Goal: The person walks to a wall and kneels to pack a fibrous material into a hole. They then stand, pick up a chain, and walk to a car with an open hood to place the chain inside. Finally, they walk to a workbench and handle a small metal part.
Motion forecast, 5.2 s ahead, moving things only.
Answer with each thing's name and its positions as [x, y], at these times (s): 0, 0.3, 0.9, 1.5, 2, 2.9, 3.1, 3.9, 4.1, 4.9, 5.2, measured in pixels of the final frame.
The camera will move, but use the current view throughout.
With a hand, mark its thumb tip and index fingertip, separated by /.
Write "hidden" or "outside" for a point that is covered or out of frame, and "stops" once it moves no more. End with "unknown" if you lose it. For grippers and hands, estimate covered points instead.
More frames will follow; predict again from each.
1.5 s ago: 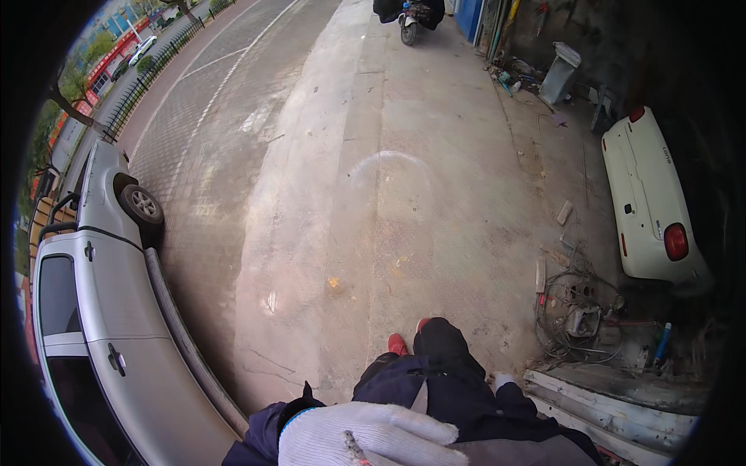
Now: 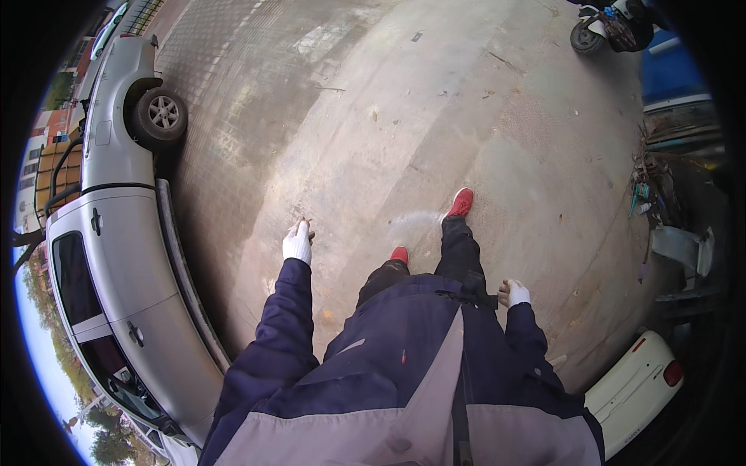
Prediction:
lit cigarette: [301, 220] [332, 270] [384, 164] [382, 195] [385, 172] [449, 66] [464, 46] [467, 181] [468, 169] [488, 122] [488, 122]
left hand: [301, 222]/[303, 218] [338, 256]/[342, 262] [410, 129]/[401, 128] [429, 135]/[417, 119] [432, 125]/[421, 114] [468, 0]/[467, 9] outside unknown
right hand: [507, 282]/[505, 281] [536, 226]/[533, 227] [526, 151]/[526, 155] [479, 110]/[482, 110] [485, 122]/[486, 123] [550, 160]/[547, 161] [549, 154]/[546, 156] [542, 130]/[541, 132] [533, 111]/[531, 111] [438, 2]/[439, 4] [417, 7]/[419, 8]

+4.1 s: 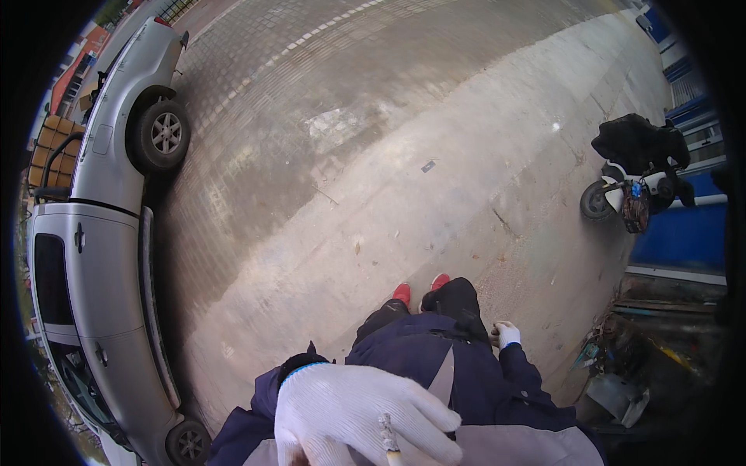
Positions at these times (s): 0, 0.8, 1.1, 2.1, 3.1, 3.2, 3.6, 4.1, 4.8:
lit cigarette: [389, 440] [433, 381] stops
small metal bolt: hidden hidden hidden hidden hidden hidden hidden [279, 156] [266, 210]
small metal nut: hidden hidden hidden [373, 149] [343, 155] [334, 152] hidden hidden hidden
left hand: outside [323, 252]/[329, 256] [300, 216]/[300, 233] [310, 175]/[306, 170] [321, 163]/[314, 161] [324, 157]/[317, 153] [308, 132]/[309, 132] [280, 162]/[281, 165] [272, 212]/[272, 211]
right hand: [497, 326]/[496, 323] [463, 164]/[464, 165] [440, 155]/[441, 157] [372, 150]/[375, 150] [341, 157]/[345, 158] [332, 153]/[337, 154] [315, 133]/[317, 137] [281, 143]/[279, 148] [265, 198]/[263, 209]

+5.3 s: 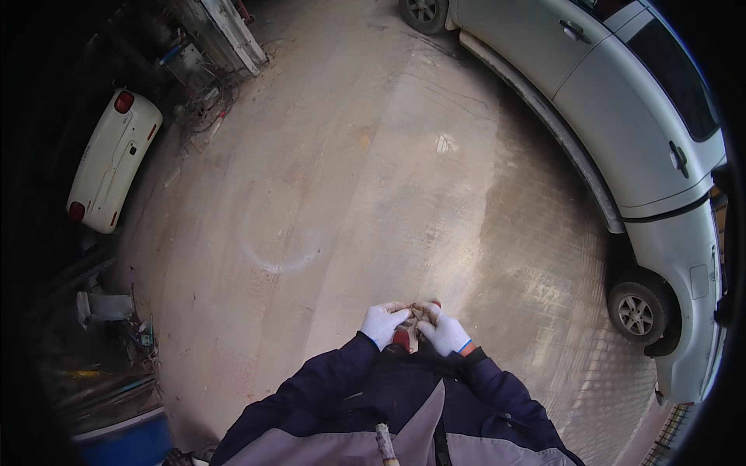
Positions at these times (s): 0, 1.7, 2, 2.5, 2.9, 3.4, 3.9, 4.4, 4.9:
small metal bolt: [413, 310] outside outside outside outside outside outside outside outside
left hand: [406, 310]/[409, 307] outside/[346, 4] outside outside outside outside outside outside outside
right hand: [420, 324]/[417, 308] outside outside outside outside outside outside outside outside

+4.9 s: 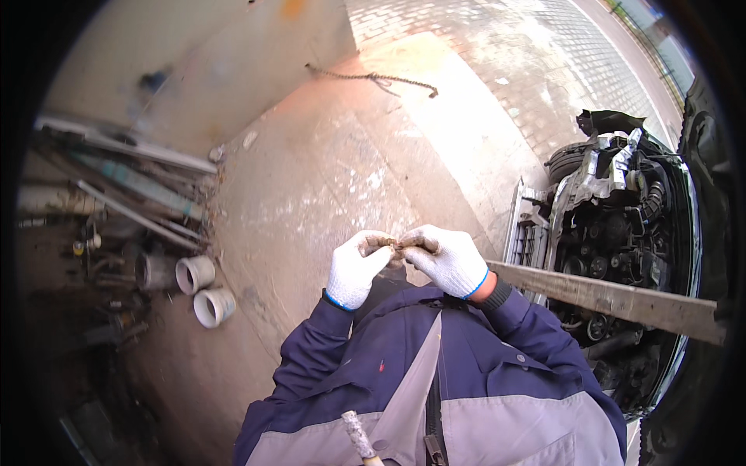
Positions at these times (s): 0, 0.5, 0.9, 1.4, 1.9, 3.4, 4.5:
small metal bolt: [397, 245] [419, 95] [422, 17] outside outside outside outside
small metal nut: [393, 245] [413, 94] [416, 16] outside outside outside [319, 1]
left hand: [387, 249]/[390, 240] [409, 98]/[411, 92] [415, 21]/[414, 18] outside outside outside outside/[321, 2]
right hand: [408, 250]/[405, 242] [430, 85]/[421, 95] [431, 12]/[426, 18] outside outside outside outside

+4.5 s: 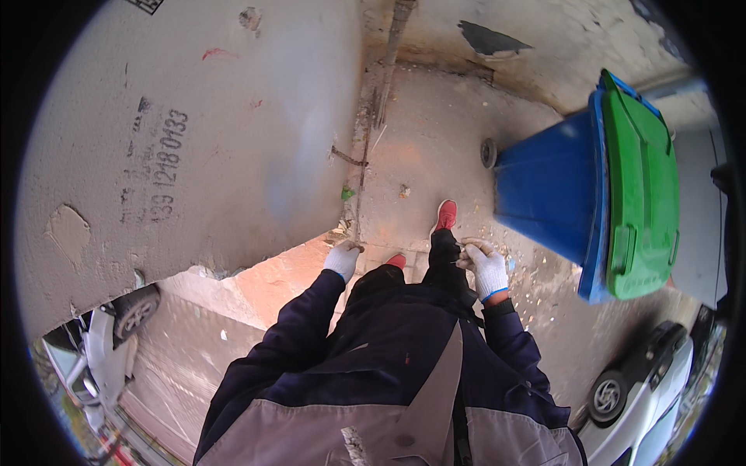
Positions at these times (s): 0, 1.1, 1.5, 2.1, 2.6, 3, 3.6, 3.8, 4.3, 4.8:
small metal bolt: [460, 245] hidden hidden [364, 109] [362, 125] hidden hidden hidden hidden hidden
rusty metal chain: [347, 158] [347, 158] [347, 158] [347, 158] [341, 185] [341, 170] [336, 167] [333, 173] [349, 169] [349, 169]
long rusty metal rod: [362, 175] [362, 175] [362, 175] [362, 175] [362, 175] [354, 159] [349, 138] [353, 141] [359, 142] [356, 145]
left hand: [358, 249]/[360, 249] [365, 227]/[364, 240] [382, 191]/[380, 203] [364, 175]/[369, 179] [364, 173]/[366, 183] [354, 166]/[355, 170] [337, 156]/[338, 158] [326, 167]/[328, 170] [343, 162]/[346, 163] [348, 163]/[350, 166]
right hand: [470, 246]/[463, 242] [409, 132]/[421, 138] [391, 134]/[396, 137] [367, 103]/[364, 110] [365, 122]/[362, 125] [359, 142]/[360, 144] [344, 153]/[351, 158] [345, 154]/[356, 157] [351, 152]/[364, 157] [358, 158]/[367, 155]

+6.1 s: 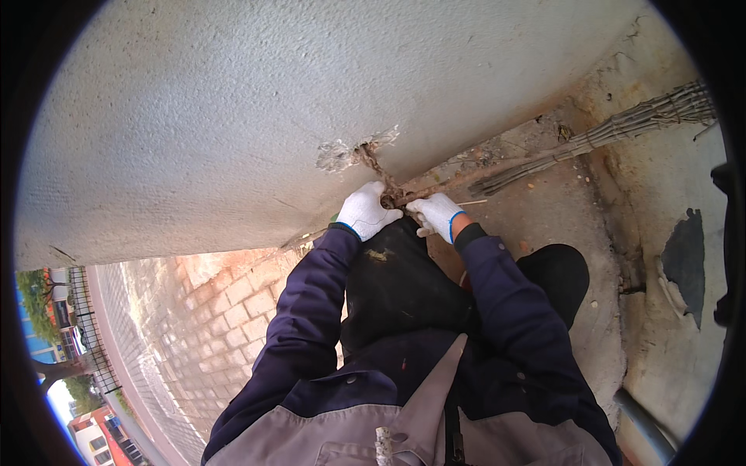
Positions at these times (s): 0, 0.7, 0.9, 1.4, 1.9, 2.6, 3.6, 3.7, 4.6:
rusty metal chain: [393, 195] [368, 203] [360, 196] [345, 183] [371, 185] [372, 176] [397, 170] [405, 173] [407, 177]
long rusty metal rod: [420, 195] [419, 166] [418, 169] [411, 152] [409, 150] [422, 151] stops
left hand: [397, 212]/[382, 189] [379, 174]/[374, 181] [377, 174]/[372, 177] [378, 194]/[364, 175] [362, 185]/[365, 194] [362, 174]/[364, 172] [366, 175]/[367, 179] [370, 180]/[369, 185] [367, 184]/[365, 183]
right hand: [408, 207]/[409, 212] [403, 211]/[401, 209] [386, 207]/[387, 205] [374, 185]/[372, 187] [373, 191]/[378, 186] [376, 185]/[379, 179] [391, 166]/[391, 164] [393, 165]/[392, 167] [391, 176]/[391, 171]

